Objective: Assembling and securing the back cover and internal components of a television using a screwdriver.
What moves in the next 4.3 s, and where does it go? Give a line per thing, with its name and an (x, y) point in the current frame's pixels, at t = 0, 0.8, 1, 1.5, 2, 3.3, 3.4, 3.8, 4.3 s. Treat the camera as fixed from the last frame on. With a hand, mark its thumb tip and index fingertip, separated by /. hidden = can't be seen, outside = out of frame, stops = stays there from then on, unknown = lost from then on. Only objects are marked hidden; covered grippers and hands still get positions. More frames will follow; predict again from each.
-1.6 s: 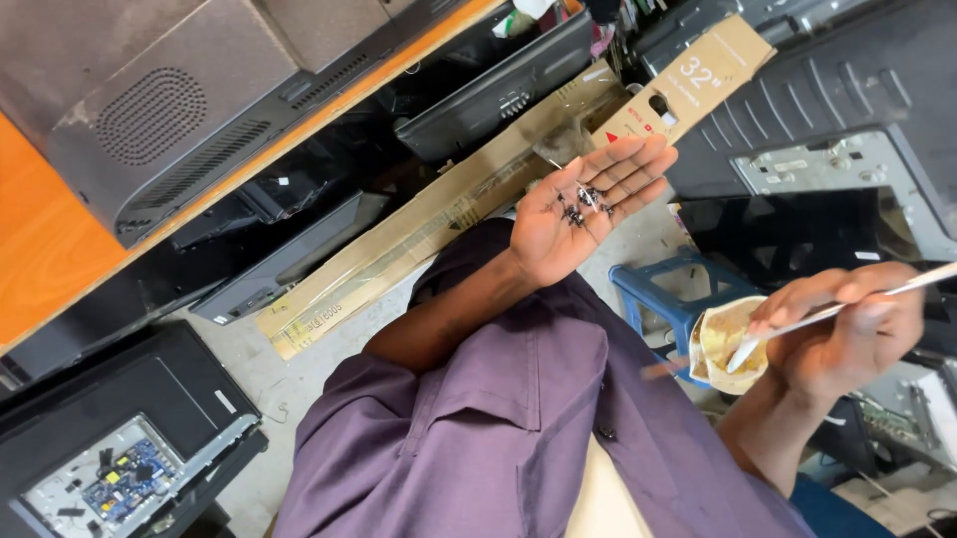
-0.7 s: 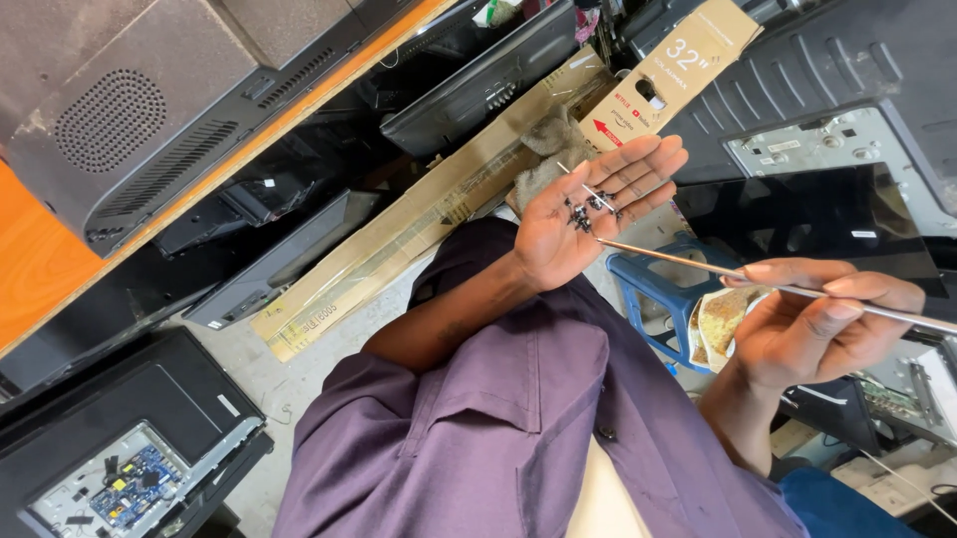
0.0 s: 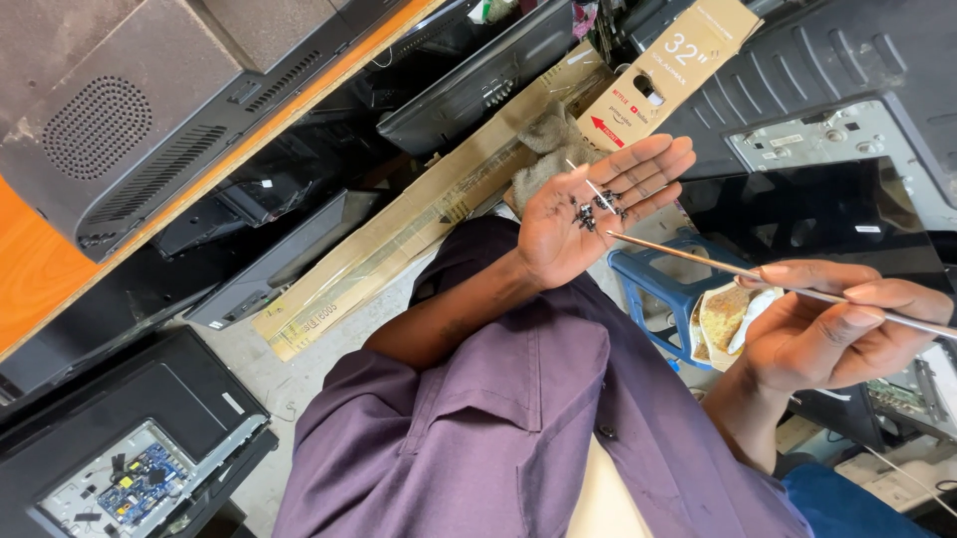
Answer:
long metal screwdriver: (800, 291) (793, 248) (802, 238) (783, 215) (655, 66) outside outside outside outside
handful of small screws with a thin pin: (591, 212) (577, 209) (569, 217) hidden hidden hidden hidden hidden hidden
small black screw: hidden (590, 203) (600, 193) (576, 177) (415, 93) outside outside outside hidden
left hand: (590, 170)/(666, 142) (588, 164)/(629, 176) (593, 184)/(617, 185) (578, 178)/(590, 166) (449, 134)/(481, 118) (41, 27)/(117, 78) (41, 25)/(114, 83) (48, 25)/(113, 91) outside/(95, 94)
right hand: (863, 296)/(855, 286) (844, 254)/(834, 237) (856, 243)/(849, 224) (825, 218)/(822, 197) (712, 51)/(710, 33) outside outside outside outside

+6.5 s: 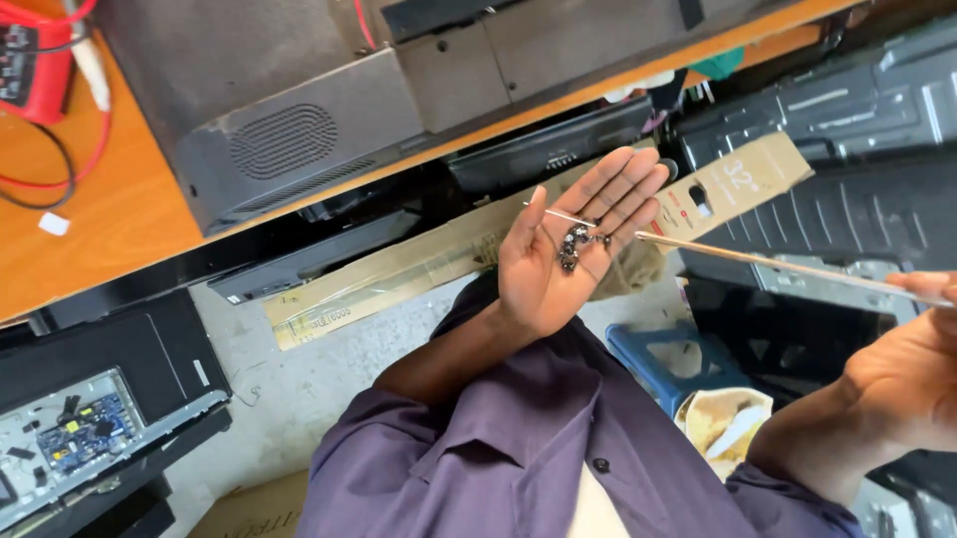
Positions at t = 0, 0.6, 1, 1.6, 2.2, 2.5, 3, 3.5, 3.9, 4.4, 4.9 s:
long metal screwdriver: hidden (840, 322) (851, 320) (866, 323) (819, 335) (813, 347) (782, 353) (780, 351) (789, 352) (787, 349) (823, 339)
handful of small screws with a thin pin: (576, 245) (630, 266) hidden hidden (618, 268) (619, 272) (622, 276) (623, 279) (624, 281) (624, 281) hidden
left hand: (540, 189)/(623, 152) (601, 205)/(705, 195) (667, 252)/(688, 247) (661, 250)/(674, 243) (605, 215)/(692, 200) (600, 214)/(693, 199) (588, 210)/(698, 204) (589, 211)/(703, 209) (586, 212)/(705, 211) (591, 213)/(704, 211) (653, 272)/(678, 271)

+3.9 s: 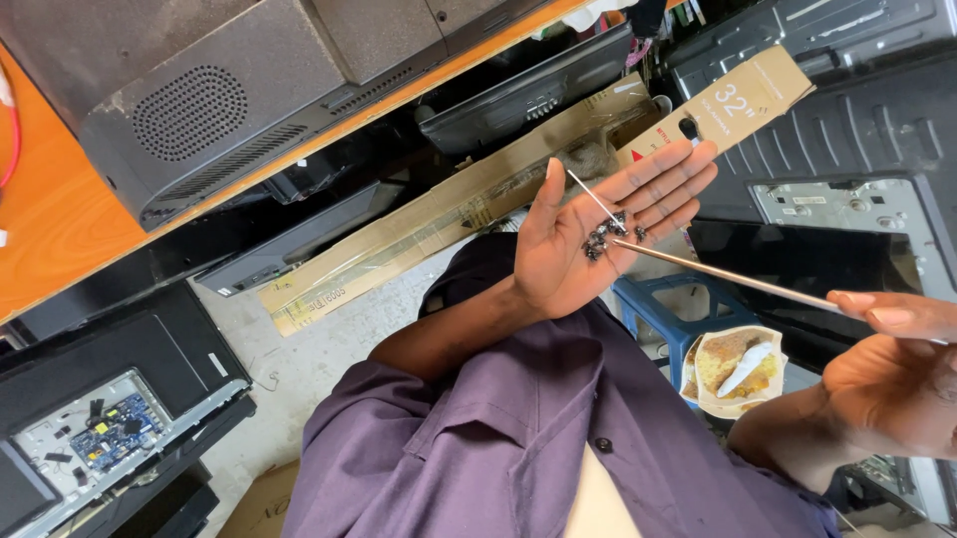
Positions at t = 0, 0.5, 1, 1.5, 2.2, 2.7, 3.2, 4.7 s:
long metal screwdriver: (790, 294) (786, 292) (826, 277) (839, 283) (857, 287) (896, 207) outside outside
small black screw: hidden hidden (637, 222) (643, 222) (637, 200) (647, 117) outside outside
left hand: (554, 164)/(687, 148) (560, 165)/(686, 148) (631, 224)/(659, 219) (624, 203)/(642, 208) (628, 197)/(637, 193) (616, 148)/(634, 180) outside outside
right hand: outside/(907, 315) outside/(912, 322) outside/(949, 300) outside/(955, 318) outside outside outside outside

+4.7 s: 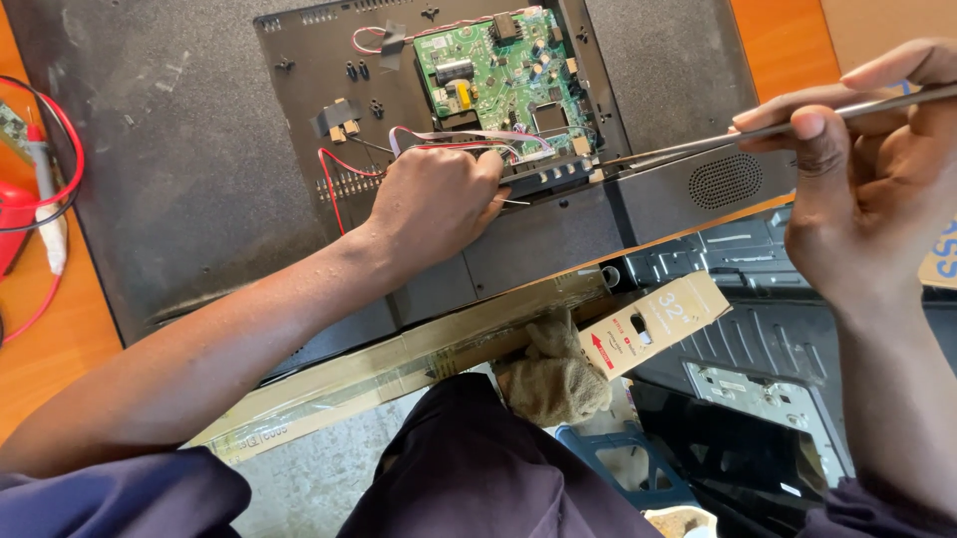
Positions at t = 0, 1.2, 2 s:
long metal screwdriver: (785, 129) (735, 90) (720, 46)
left hand: (502, 193)/(468, 188) (500, 192)/(467, 185) (659, 162)/(574, 161)
right hand: (812, 106)/(854, 101) (709, 83)/(719, 116) (672, 32)/(705, 118)

